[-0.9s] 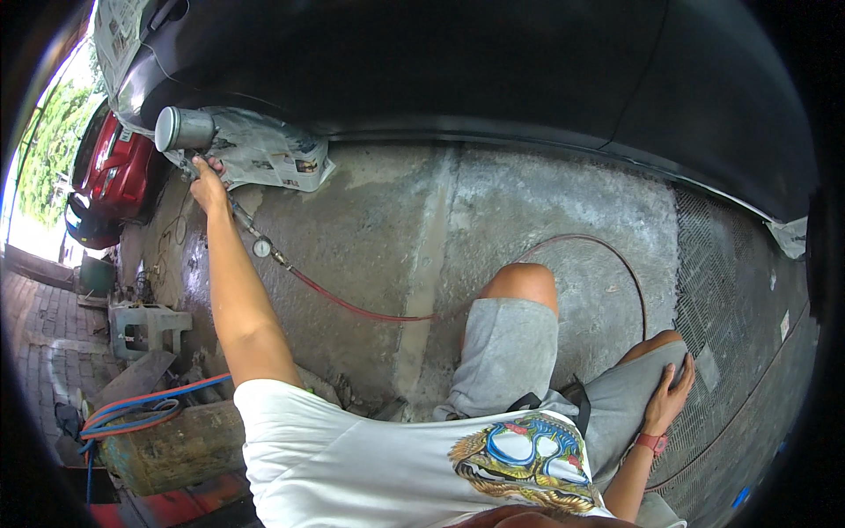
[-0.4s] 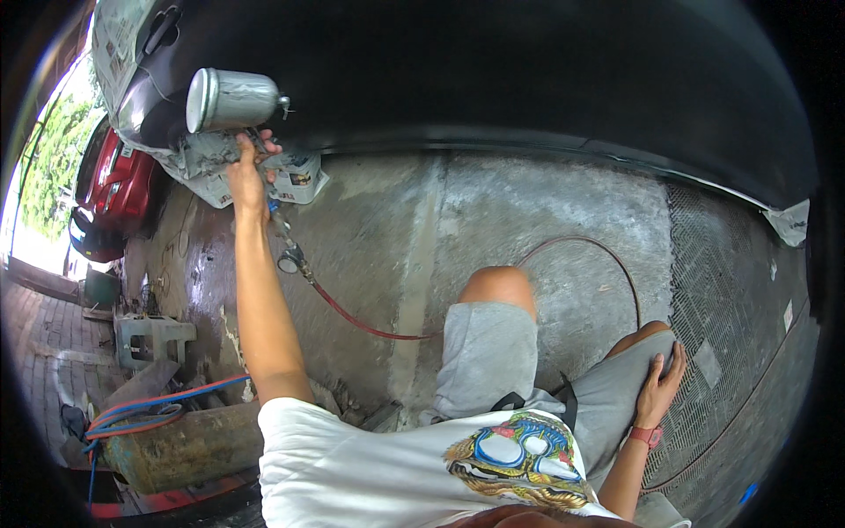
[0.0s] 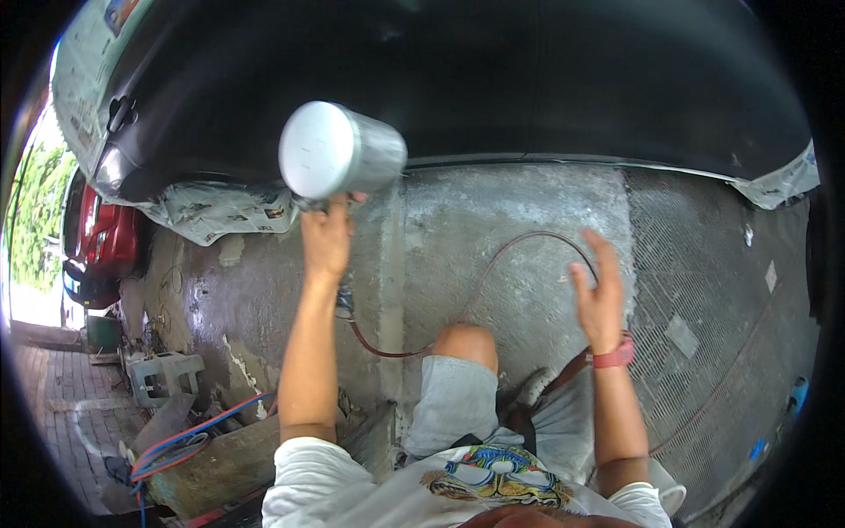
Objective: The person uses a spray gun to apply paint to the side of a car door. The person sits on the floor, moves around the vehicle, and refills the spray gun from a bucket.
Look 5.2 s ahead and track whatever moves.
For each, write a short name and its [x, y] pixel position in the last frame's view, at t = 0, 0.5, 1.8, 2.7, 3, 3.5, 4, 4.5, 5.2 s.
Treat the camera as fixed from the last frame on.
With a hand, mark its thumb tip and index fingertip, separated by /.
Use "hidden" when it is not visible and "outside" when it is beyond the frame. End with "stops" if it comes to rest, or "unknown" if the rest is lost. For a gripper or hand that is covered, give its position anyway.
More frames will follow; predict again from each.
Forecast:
metal spray gun with paint cup: [333, 169] [638, 186] [214, 175] [400, 101] [616, 138] [624, 113] [591, 89] [305, 110] [135, 178]
red air hose: [396, 355] [653, 293] [233, 353] [337, 258] [443, 228] [383, 150] [310, 282] [310, 298] [116, 220]
left hand: [340, 183]/[354, 188] [624, 259]/[581, 173] [314, 404]/[324, 401] [306, 416]/[314, 414] [282, 382]/[287, 379] [264, 285]/[271, 283] [208, 257]/[217, 256] [184, 319]/[191, 317] [165, 318]/[172, 318]
right hand: [579, 267]/[591, 235] [578, 274]/[586, 227] [203, 208]/[214, 180] [361, 147]/[374, 156] [559, 167]/[562, 170] [533, 109]/[538, 127] [517, 86]/[503, 137] [265, 137]/[285, 155] [123, 200]/[138, 189]

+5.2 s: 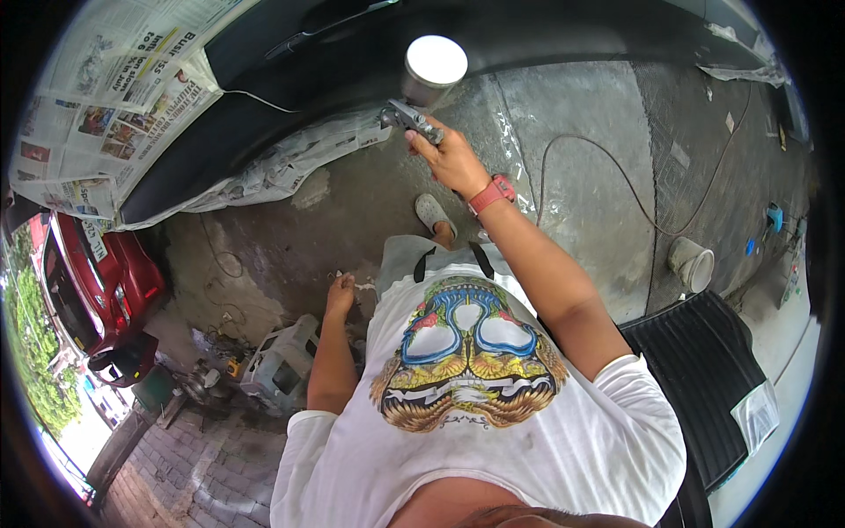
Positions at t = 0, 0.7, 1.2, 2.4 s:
metal spray gun with paint cup: [420, 103] [658, 77] [725, 84] [497, 29]
red air hose: [588, 141] [585, 203] [599, 203] [643, 205]
left hand: [353, 275]/[350, 272] [387, 245]/[382, 242] [401, 255]/[396, 251] [380, 271]/[376, 269]
right hand: [412, 133]/[410, 117] [642, 84]/[627, 90] [707, 77]/[695, 84] [488, 61]/[476, 69]

